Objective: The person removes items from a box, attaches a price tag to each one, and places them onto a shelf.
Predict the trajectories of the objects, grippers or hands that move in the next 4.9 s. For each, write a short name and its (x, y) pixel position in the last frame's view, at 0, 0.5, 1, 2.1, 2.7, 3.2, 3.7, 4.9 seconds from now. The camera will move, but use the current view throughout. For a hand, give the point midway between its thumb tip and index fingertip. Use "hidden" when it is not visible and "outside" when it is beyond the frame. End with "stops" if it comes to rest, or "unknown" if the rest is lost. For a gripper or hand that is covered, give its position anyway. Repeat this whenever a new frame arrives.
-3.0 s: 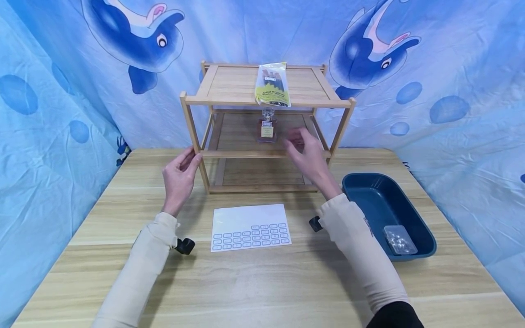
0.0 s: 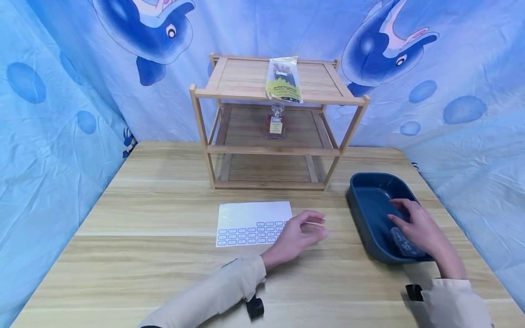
small clear plastic box of metal pins: (408, 242) (408, 242) (405, 242) hidden hidden (396, 241) (396, 239) (389, 211)
left hand: (322, 228) (340, 240) (356, 245) (372, 244) stops
right hand: (387, 210) (393, 217) (398, 218) unknown

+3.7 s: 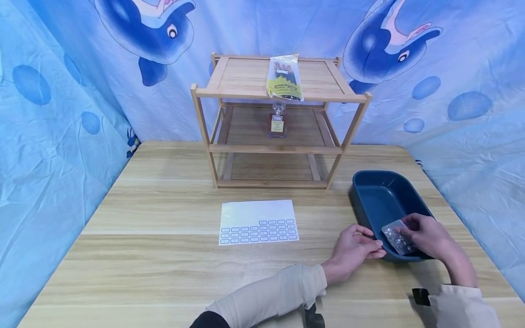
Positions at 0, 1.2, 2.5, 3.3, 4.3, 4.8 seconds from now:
small clear plastic box of metal pins: (399, 237) (391, 208) (340, 220) (324, 225) stops
left hand: (376, 242) (374, 244) (290, 215) (253, 204) (229, 199) (229, 198)
right hand: (400, 227) (397, 198) (342, 211) (326, 217) (324, 217) (322, 211)

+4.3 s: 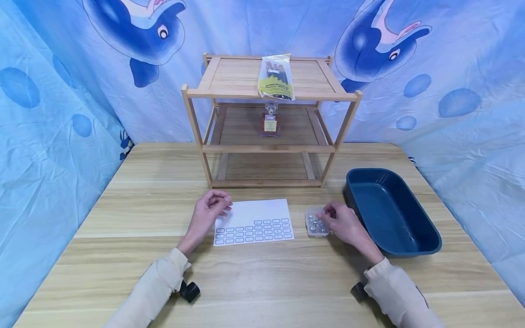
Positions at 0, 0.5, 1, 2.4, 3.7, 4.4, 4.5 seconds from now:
right hand: (318, 216) (316, 209) (306, 206) (280, 203) (279, 203) (280, 199) (281, 198)

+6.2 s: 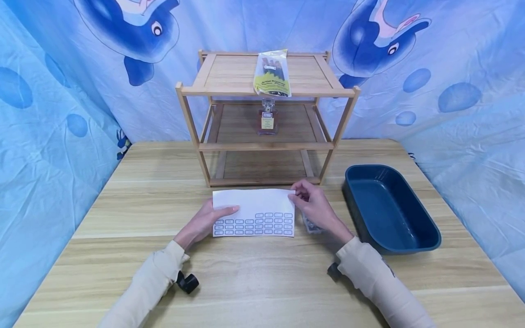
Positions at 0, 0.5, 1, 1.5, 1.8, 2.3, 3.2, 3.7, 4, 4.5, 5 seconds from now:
right hand: (286, 196) (282, 194) (258, 212) (251, 219) (250, 220) (248, 221) (250, 221) (251, 219) stops

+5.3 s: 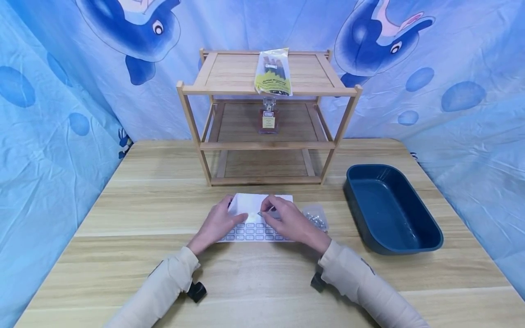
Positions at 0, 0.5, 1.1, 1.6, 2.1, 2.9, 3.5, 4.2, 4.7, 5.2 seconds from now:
small blue-bordered price sticker: (261, 213) (269, 208) (276, 203) (274, 206) (268, 212) (269, 215) (271, 211) (278, 209) (286, 208) (295, 209)
left hand: (236, 209) (229, 208) (222, 207) (235, 206) (259, 216) (261, 219) (261, 215) (268, 211) (277, 211) (284, 212)
right hand: (258, 215) (266, 209) (273, 205) (271, 209) (267, 214) (266, 216) (271, 214) (279, 214) (287, 213) (295, 214)

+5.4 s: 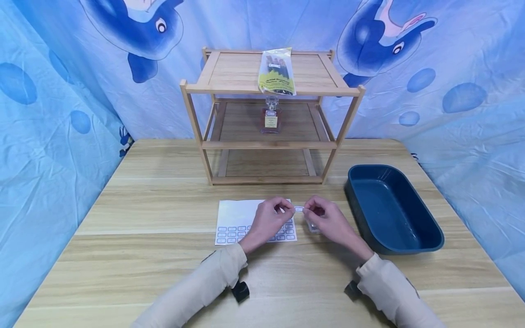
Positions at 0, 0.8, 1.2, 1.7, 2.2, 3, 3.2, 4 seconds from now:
small blue-bordered price sticker: (299, 209) (309, 210) (313, 212) (315, 214) stops
left hand: (289, 212) (299, 213) (303, 215) stops
right hand: (301, 214) (312, 214) (315, 216) (318, 217) stops

